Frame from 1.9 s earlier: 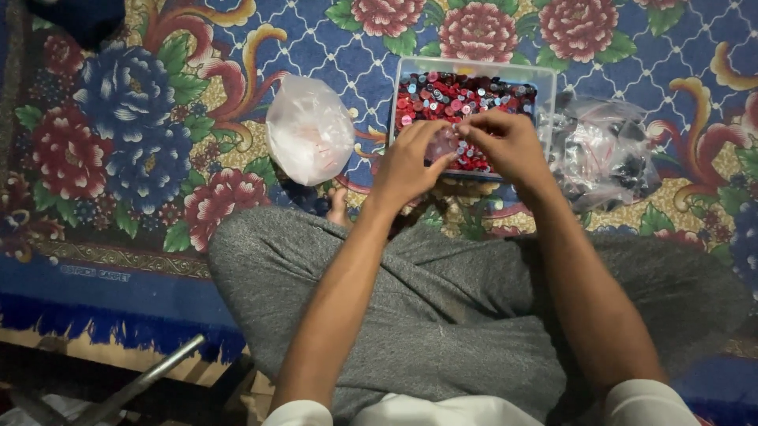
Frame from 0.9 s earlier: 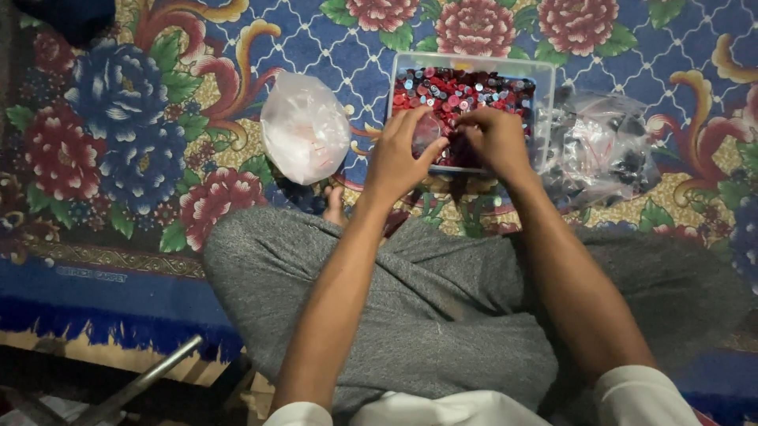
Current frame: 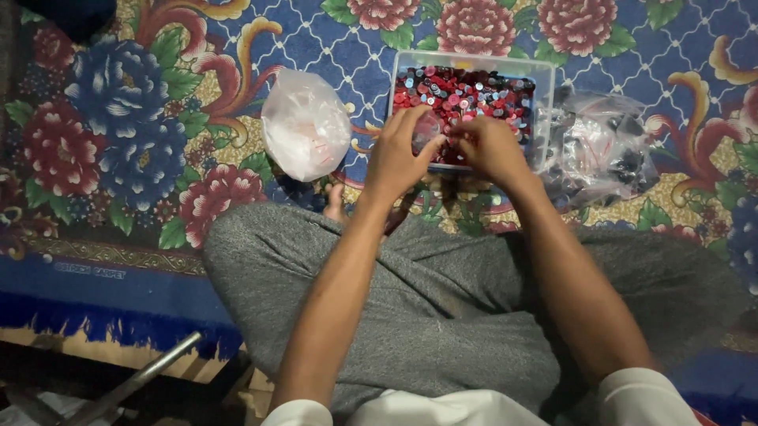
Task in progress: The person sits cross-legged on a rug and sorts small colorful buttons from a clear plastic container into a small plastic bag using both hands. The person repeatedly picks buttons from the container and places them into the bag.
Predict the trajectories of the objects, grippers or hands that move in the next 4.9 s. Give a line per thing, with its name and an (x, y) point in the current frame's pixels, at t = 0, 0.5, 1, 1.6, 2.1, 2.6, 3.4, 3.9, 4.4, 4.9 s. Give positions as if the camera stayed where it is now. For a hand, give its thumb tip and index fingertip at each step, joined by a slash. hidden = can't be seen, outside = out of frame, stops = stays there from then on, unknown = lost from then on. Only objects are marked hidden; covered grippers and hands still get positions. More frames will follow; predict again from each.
left hand: (442, 143)/(433, 111) (443, 142)/(432, 110) (443, 142)/(432, 111) (447, 151)/(446, 117) (443, 137)/(432, 104) (444, 139)/(432, 107) (443, 156)/(445, 121) (441, 149)/(436, 113) stops
right hand: (455, 144)/(450, 136) (449, 142)/(447, 134) (456, 133)/(455, 127) (455, 125)/(455, 122) (457, 141)/(451, 132) (453, 139)/(456, 135) (450, 145)/(448, 137) (446, 152)/(449, 143) (455, 143)/(460, 138) (451, 150)/(455, 142)

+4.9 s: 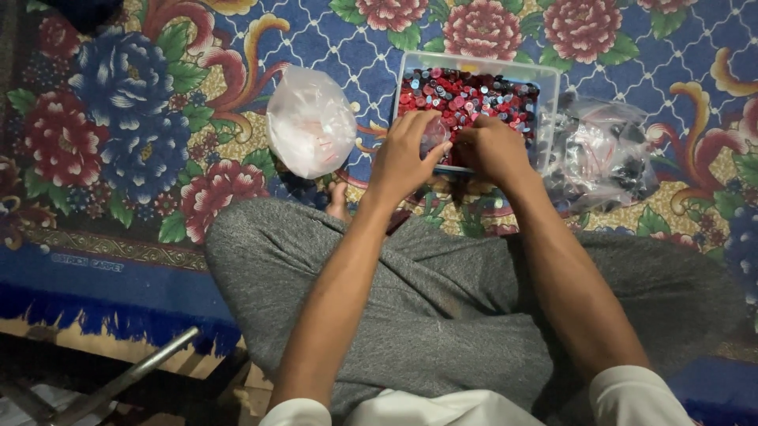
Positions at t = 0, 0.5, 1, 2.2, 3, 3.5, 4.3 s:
right hand: (456, 151)/(460, 144) (458, 151)/(455, 145) (458, 148)/(461, 140) (463, 133)/(459, 129) (460, 155)/(460, 153) (466, 153)/(459, 148) (462, 134)/(459, 127)

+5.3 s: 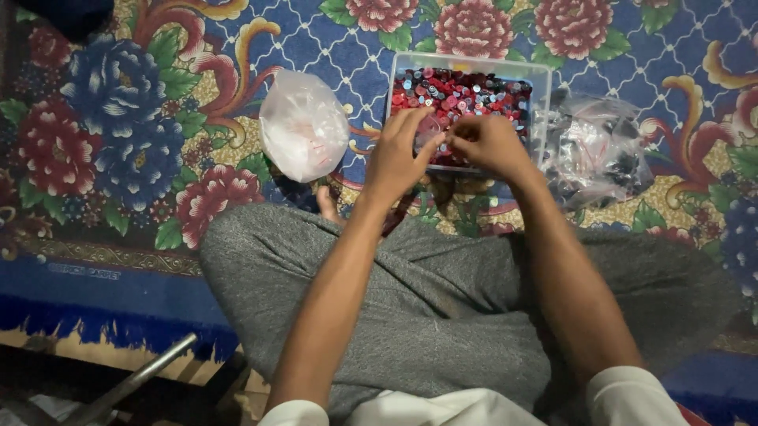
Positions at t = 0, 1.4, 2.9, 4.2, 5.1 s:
small clear plastic bag: (429, 133) (435, 139) (452, 127) (446, 132) (454, 139)
left hand: (444, 139)/(434, 110) (447, 152)/(442, 118) (458, 144)/(457, 112) (459, 147)/(454, 116) (456, 156)/(460, 123)
right hand: (448, 146)/(449, 142) (495, 126)/(497, 117) (476, 123)/(476, 114) (479, 142)/(482, 135) (471, 142)/(465, 136)

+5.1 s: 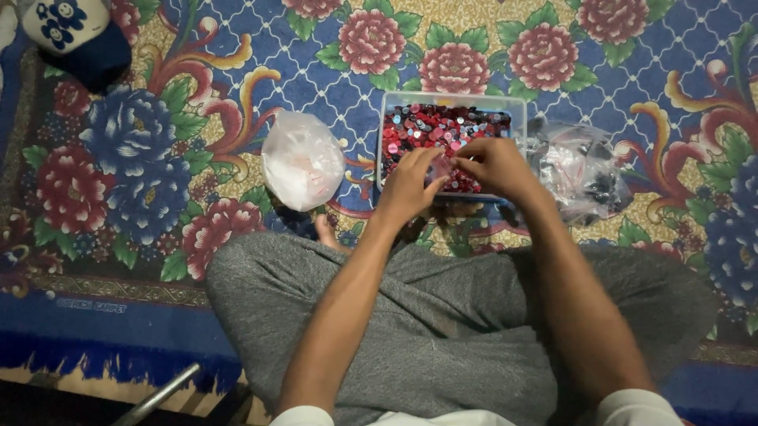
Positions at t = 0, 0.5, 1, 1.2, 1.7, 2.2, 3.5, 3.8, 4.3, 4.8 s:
right hand: (456, 169)/(450, 165) (485, 180)/(490, 178) (483, 181)/(484, 175) (481, 178)/(483, 172) (480, 176)/(483, 172) (466, 167)/(464, 163) (478, 163)/(476, 156) (478, 158)/(477, 153) (450, 181)/(447, 174) (485, 156)/(482, 147)

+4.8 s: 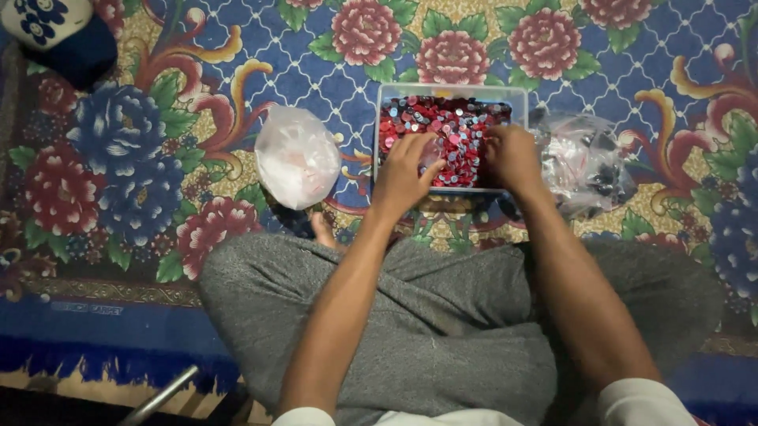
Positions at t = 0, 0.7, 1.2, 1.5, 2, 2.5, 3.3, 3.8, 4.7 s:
right hand: (484, 149)/(481, 140) (479, 155)/(480, 150) (489, 161)/(489, 161) (487, 156)/(485, 147) (481, 150)/(481, 147) (465, 155)/(464, 147) (477, 144)/(474, 126) (472, 133)/(473, 132) (474, 142)/(474, 136)

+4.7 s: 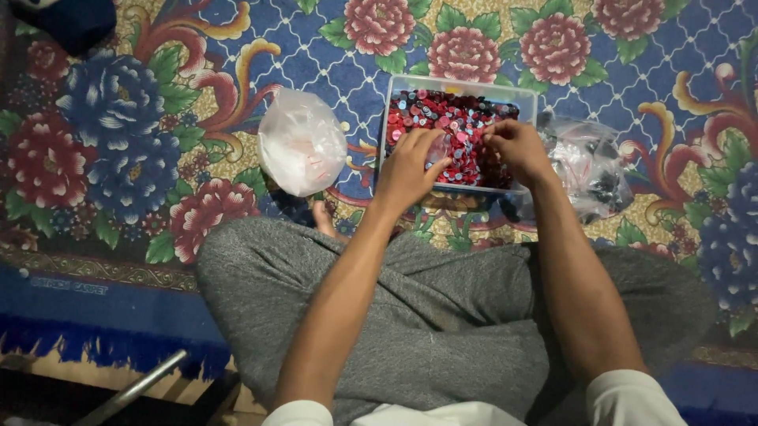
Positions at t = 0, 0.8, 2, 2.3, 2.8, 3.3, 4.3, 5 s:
left hand: (448, 164)/(445, 136) (450, 169)/(452, 138) (449, 166)/(446, 136) (449, 167)/(447, 137) (452, 168)/(449, 139) (454, 175)/(457, 142) (304, 137)/(308, 125) (317, 152)/(313, 139)
right hand: (483, 141)/(483, 136) (483, 143)/(481, 139) (498, 179)/(501, 179) (493, 161)/(494, 169) (480, 147)/(483, 162) (460, 150)/(457, 157) (631, 123)/(620, 117) (556, 130)/(554, 108)

